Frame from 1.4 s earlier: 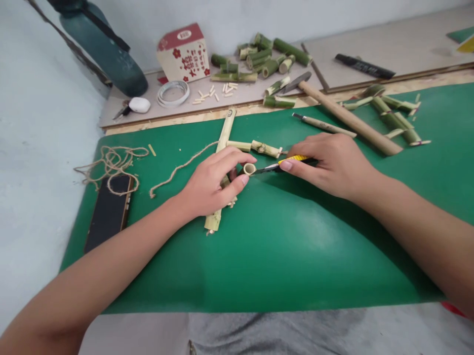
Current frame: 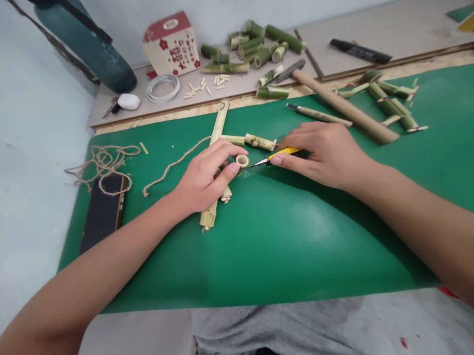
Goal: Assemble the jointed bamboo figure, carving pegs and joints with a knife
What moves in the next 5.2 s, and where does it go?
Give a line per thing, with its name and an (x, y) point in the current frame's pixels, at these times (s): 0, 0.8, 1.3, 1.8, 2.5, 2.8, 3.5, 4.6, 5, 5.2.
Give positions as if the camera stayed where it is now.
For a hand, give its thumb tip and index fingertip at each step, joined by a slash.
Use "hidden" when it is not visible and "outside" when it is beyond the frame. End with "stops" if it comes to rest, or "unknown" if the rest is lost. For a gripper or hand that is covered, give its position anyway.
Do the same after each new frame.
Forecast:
yellow utility knife: (283, 154) (275, 183) (272, 189) (273, 180) (276, 159) (277, 157) (273, 158) (270, 164) stops
left hand: (243, 165)/(248, 158) (240, 167)/(249, 158) (240, 174)/(248, 159) (243, 169)/(245, 155) (241, 169)/(244, 159) (242, 168)/(242, 156) (241, 165)/(249, 159) (244, 167)/(244, 161) (241, 168)/(252, 158) (242, 171)/(256, 161)
right hand: (270, 162)/(273, 160) (268, 197)/(273, 186) (265, 202)/(269, 189) (266, 192)/(271, 181) (269, 169)/(264, 163) (269, 166)/(263, 159) (269, 168)/(257, 157) (267, 172)/(251, 168) (267, 171)/(255, 167) (265, 172)/(254, 171)

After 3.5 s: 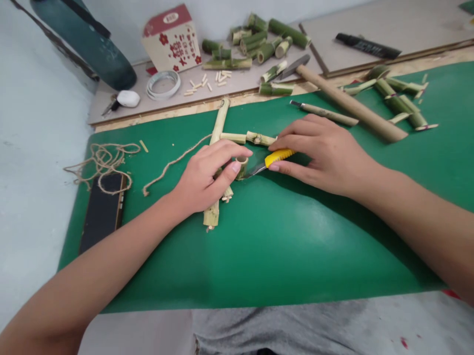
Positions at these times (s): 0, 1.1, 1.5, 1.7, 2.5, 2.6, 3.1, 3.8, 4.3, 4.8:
yellow utility knife: (277, 157) (274, 163) (274, 164) (274, 165) (273, 164) (274, 163) (270, 163) (271, 164) (278, 162) (271, 168)
left hand: (244, 164)/(252, 158) (247, 166)/(246, 160) (244, 167)/(254, 157) (245, 170)/(259, 160) (250, 173)/(259, 166) (250, 172)/(257, 165) (251, 170)/(253, 161) (249, 169)/(250, 162) (246, 169)/(247, 160) (246, 169)/(257, 159)
right hand: (272, 167)/(260, 155) (270, 171)/(253, 167) (270, 170)/(258, 166) (269, 171)/(257, 170) (267, 168)/(257, 169) (267, 167)/(259, 169) (262, 166)/(257, 168) (264, 166)/(258, 169) (272, 169)/(264, 169) (267, 174)/(257, 173)

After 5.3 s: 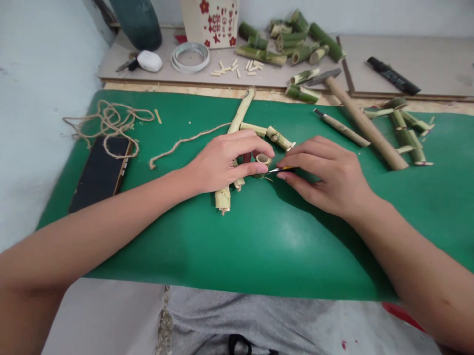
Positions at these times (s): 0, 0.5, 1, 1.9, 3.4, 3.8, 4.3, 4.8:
left hand: (271, 170)/(272, 162) (271, 170)/(272, 162) (269, 171)/(271, 163) (270, 169)/(271, 163) (272, 167)/(270, 161) (263, 159)/(271, 157) stops
right hand: (279, 174)/(272, 171) (280, 172)/(275, 171) (276, 170)/(272, 169) (275, 168)/(268, 168) (269, 165)/(266, 168) (279, 166)/(273, 167) (273, 162)/(268, 165) (270, 168)/(265, 169)

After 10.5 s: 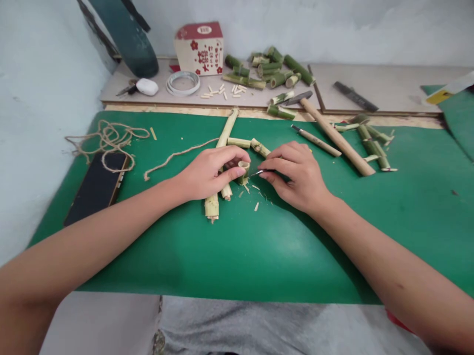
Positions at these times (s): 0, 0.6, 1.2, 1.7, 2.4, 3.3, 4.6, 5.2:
right hand: (261, 170)/(258, 171) (262, 172)/(257, 173) (258, 173)/(255, 176) (257, 175)/(254, 177) (258, 173)/(255, 174) (256, 174)/(253, 174) (252, 177)/(249, 177) (253, 175)/(250, 175)

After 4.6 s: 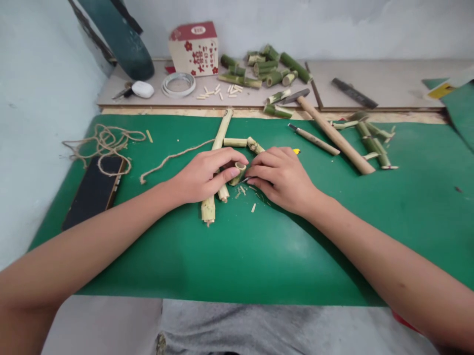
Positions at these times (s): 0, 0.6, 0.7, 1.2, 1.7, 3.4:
yellow utility knife: (260, 173) (261, 171) (261, 171) (258, 171) (289, 150) (302, 152)
short hollow bamboo tube: (238, 172) (240, 171) (240, 172) (238, 172) (231, 160) (232, 151)
left hand: (241, 171)/(247, 166) (241, 172)/(248, 168) (241, 171)/(247, 167) (239, 170)/(247, 166) (229, 151)/(233, 147) (222, 144)/(228, 139)
right hand: (249, 178)/(246, 178) (249, 176)/(246, 176) (247, 177)/(246, 177) (246, 177)/(244, 176) (281, 149)/(267, 145) outside

